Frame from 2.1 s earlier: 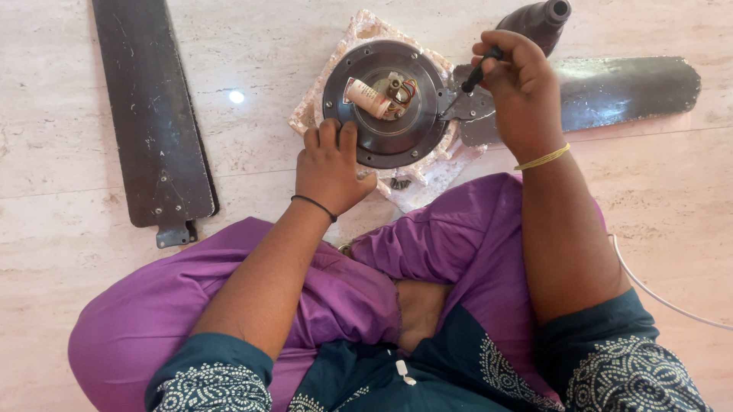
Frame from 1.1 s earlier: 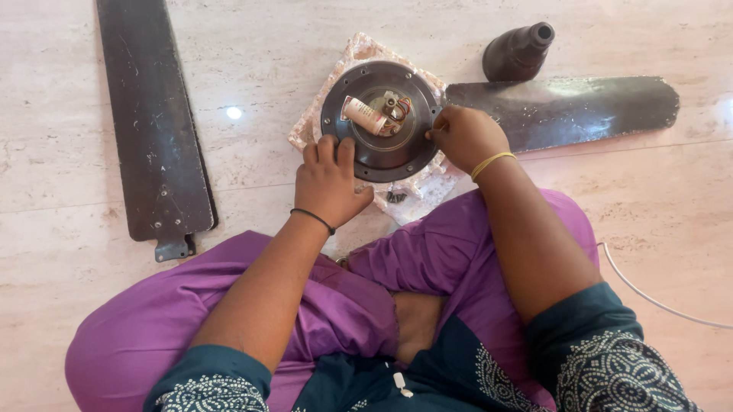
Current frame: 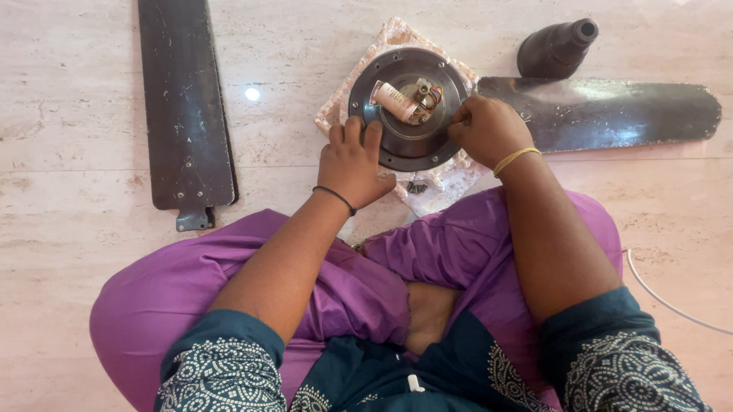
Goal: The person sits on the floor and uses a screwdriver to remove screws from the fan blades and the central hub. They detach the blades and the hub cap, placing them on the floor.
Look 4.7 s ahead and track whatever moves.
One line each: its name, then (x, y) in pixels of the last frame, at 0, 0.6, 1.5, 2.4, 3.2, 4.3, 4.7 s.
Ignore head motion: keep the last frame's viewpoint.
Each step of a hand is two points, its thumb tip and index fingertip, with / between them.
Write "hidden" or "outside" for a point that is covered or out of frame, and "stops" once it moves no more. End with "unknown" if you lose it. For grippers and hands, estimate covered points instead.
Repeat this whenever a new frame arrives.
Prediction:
black-handled screwdriver: hidden (483, 224) (455, 207) (523, 174) (549, 164) (509, 214) (498, 214)
dark brown fan blade: (596, 114) (596, 114) (596, 114) (555, 126) (578, 122) (549, 81) outside
left hand: (388, 180)/(375, 124) (383, 177)/(372, 123) (387, 206)/(371, 163) (392, 215)/(380, 197) (390, 209)/(376, 183) (321, 192)/(300, 163) (116, 182)/(85, 175)
right hand: (454, 133)/(459, 124) (414, 199)/(415, 203) (401, 197)/(404, 196) (565, 137)/(555, 147) (583, 130)/(576, 133) (538, 158)/(518, 161) (519, 139)/(506, 146)

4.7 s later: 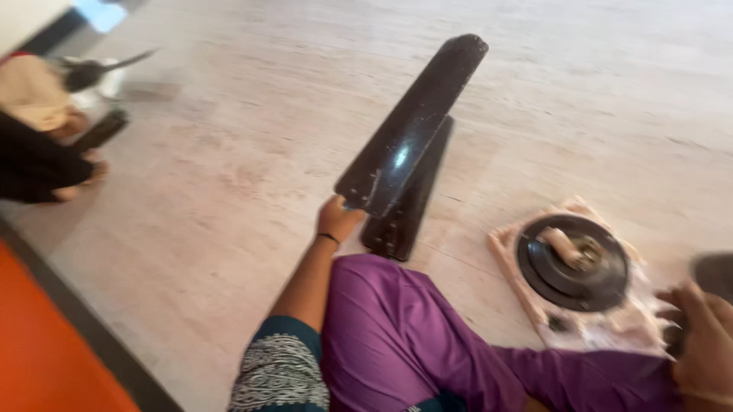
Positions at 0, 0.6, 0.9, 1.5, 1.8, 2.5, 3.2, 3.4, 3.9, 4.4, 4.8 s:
black-handled screwdriver: (648, 346) (633, 346) (626, 346) (618, 338) (613, 334) (621, 335) (623, 326) (626, 325) (631, 323) (699, 300) (724, 273)
dark brown fan blade: (412, 128) (374, 160) (386, 164) (397, 171) (391, 167) (399, 171) (402, 169) (401, 168) (402, 167) (408, 161) (409, 166)
dark cone-shaped hub cap: (715, 275) (715, 275) (715, 275) (715, 275) (715, 275) (715, 275) (715, 275) (715, 275) (715, 275) (715, 275) outside
left hand: (364, 212)/(351, 204) (356, 221)/(334, 217) (367, 219)/(344, 222) (372, 229)/(350, 225) (371, 226)/(351, 231) (375, 251)/(352, 241) (376, 250)/(352, 244) (377, 249)/(352, 239) (378, 247)/(358, 239) (382, 246)/(353, 243) (391, 235)/(356, 246)
right hand: (688, 290)/(673, 294) (623, 267)/(614, 275) (636, 277)/(627, 280) (625, 267)/(616, 272) (620, 266)/(610, 271) (619, 267)/(611, 271) (615, 265)/(608, 270) (618, 264)/(611, 267) (630, 265)/(624, 266) (700, 248)/(708, 232) outside

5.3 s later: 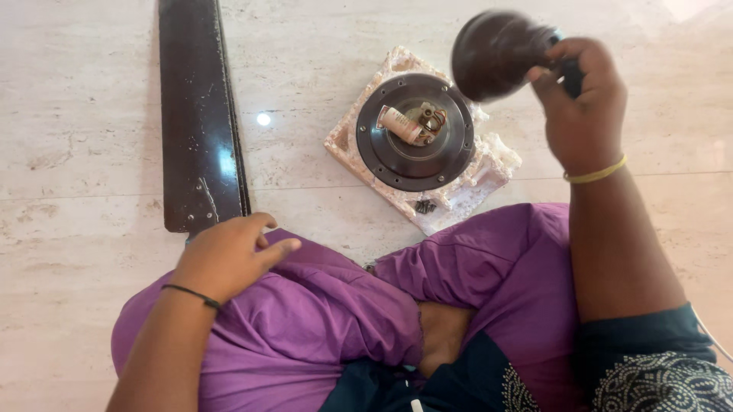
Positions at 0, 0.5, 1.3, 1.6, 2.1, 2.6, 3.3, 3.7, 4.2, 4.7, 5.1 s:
black-handled screwdriver: (570, 78) (459, 123) (438, 103) (434, 95) (450, 99) (460, 129) (459, 130) (462, 129) (463, 132) (463, 130) (488, 112)
dark cone-shaped hub cap: (502, 55) (390, 139) (377, 141) (382, 140) (405, 131) (412, 126) (426, 125) (418, 126) (412, 132) stops
round fan motor hub: (415, 133) (415, 133) (415, 133) (415, 133) (415, 133) (403, 144) (401, 138) (407, 140) stops
left hand: (293, 246)/(270, 228) (305, 240)/(283, 219) (300, 229)/(283, 211) (297, 230)/(280, 213) (425, 166)/(389, 97) (421, 168)/(376, 106) (438, 164)/(389, 119) (431, 163)/(387, 115) (422, 170)/(384, 117) (418, 169)/(381, 117) (433, 173)/(372, 107)
right hand: (539, 81)/(552, 67) (436, 123)/(437, 108) (435, 123)/(418, 118) (441, 119)/(416, 116) (442, 127)/(423, 118) (456, 151)/(461, 136) (456, 143)/(458, 133) (458, 144)/(457, 124) (459, 144)/(457, 128) (458, 140)/(457, 120) (451, 109)/(449, 86)

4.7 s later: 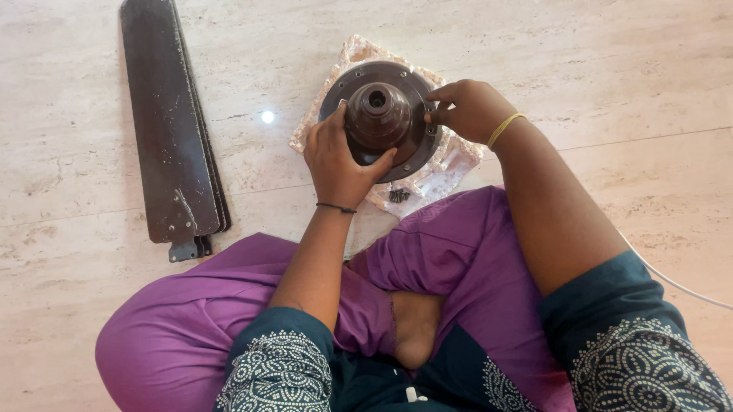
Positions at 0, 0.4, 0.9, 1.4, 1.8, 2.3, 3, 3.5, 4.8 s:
black-handled screwdriver: (433, 106) (443, 91) (457, 68) (391, 103) (379, 131) (404, 128) (599, 88) (629, 86) (423, 148)
dark cone-shaped hub cap: (377, 114) (377, 111) (378, 119) (378, 119) (378, 119) (370, 118) (522, 50) (563, 79) (536, 103)
left hand: (390, 153)/(344, 104) (404, 155)/(333, 95) (250, 198)/(218, 162) (291, 203)/(270, 178) (291, 200)/(275, 181) (295, 197)/(277, 179) (295, 196)/(278, 176) (302, 194)/(284, 174) (277, 202)/(252, 172)
right hand: (428, 118)/(427, 97) (406, 92)/(402, 67) (459, 80)/(439, 66) (402, 92)/(406, 97) (394, 149)/(386, 141) (422, 145)/(422, 123) (615, 105)/(615, 87) (642, 94)/(653, 85) (414, 160)/(413, 134)

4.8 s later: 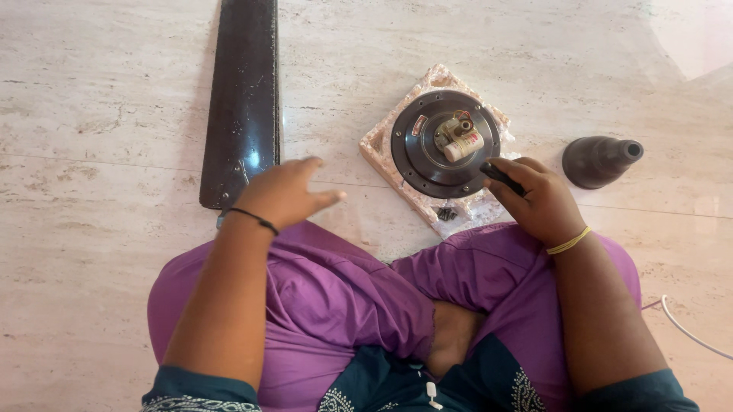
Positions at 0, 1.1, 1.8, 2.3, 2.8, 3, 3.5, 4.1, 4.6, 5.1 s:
black-handled screwdriver: (499, 176) (441, 202) (425, 199) (474, 159) (540, 181) (537, 176) (518, 171) (507, 179) (496, 171) (529, 121)
dark brown fan blade: (243, 97) (236, 88) (229, 67) (244, 72) (319, 86) (320, 92) (328, 103) (341, 115) (335, 110) (332, 93)
round fan motor hub: (446, 144) (445, 139) (448, 145) (469, 150) (469, 150) (469, 150) (461, 146) (441, 142) (433, 133) (437, 134)
white foam packing tray: (449, 208) (449, 208) (449, 208) (449, 208) (449, 208) (458, 208) (462, 209) (445, 207) (437, 199) (445, 201)
left hand: (345, 196)/(317, 163) (277, 167)/(207, 125) (277, 153)/(209, 121) (306, 161)/(238, 134) (358, 158)/(313, 133) (359, 156)/(316, 133) (361, 160)/(318, 135) (376, 166)/(330, 133) (371, 160)/(324, 136) (370, 160)/(321, 133)
right hand: (489, 186)/(490, 162) (430, 223)/(446, 187) (415, 222)/(432, 189) (444, 168)/(472, 154) (525, 179)/(534, 183) (523, 175)/(526, 167) (495, 180)/(506, 159) (484, 175)/(500, 162) (475, 164)/(487, 156) (515, 124)/(528, 110)

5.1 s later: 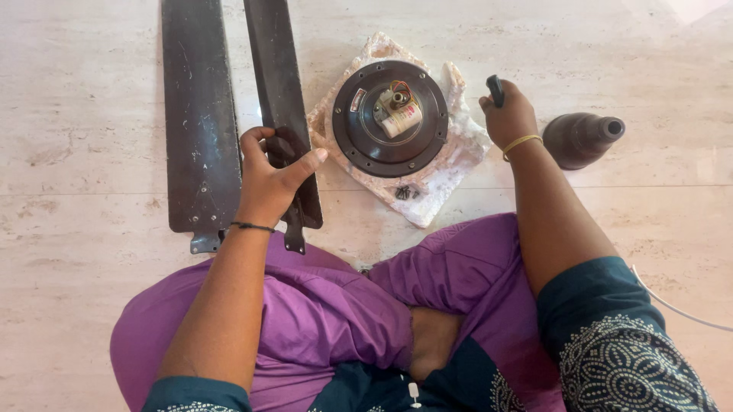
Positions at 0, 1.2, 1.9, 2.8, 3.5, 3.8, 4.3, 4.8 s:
black-handled screwdriver: (496, 94) (464, 98) (476, 85) (447, 200) (380, 245) (379, 242) (403, 187) (435, 159)
dark brown fan blade: (281, 89) (282, 98) (281, 81) (276, 81) (261, 104) (242, 88) (228, 70) (272, 77)
round fan motor hub: (389, 119) (382, 121) (385, 154) stops
left hand: (320, 154)/(272, 132) (316, 157)/(269, 132) (317, 152)/(269, 128) (344, 204)/(302, 162) (339, 178)/(288, 153) (333, 169)/(286, 151) (314, 150)/(285, 147) (316, 144)/(316, 148)
right hand: (481, 99)/(494, 83) (449, 107)/(461, 106) (460, 95)/(461, 83) (433, 205)/(412, 196) (356, 258)/(358, 234) (352, 267)/(354, 225) (383, 192)/(381, 171) (413, 165)/(413, 141)

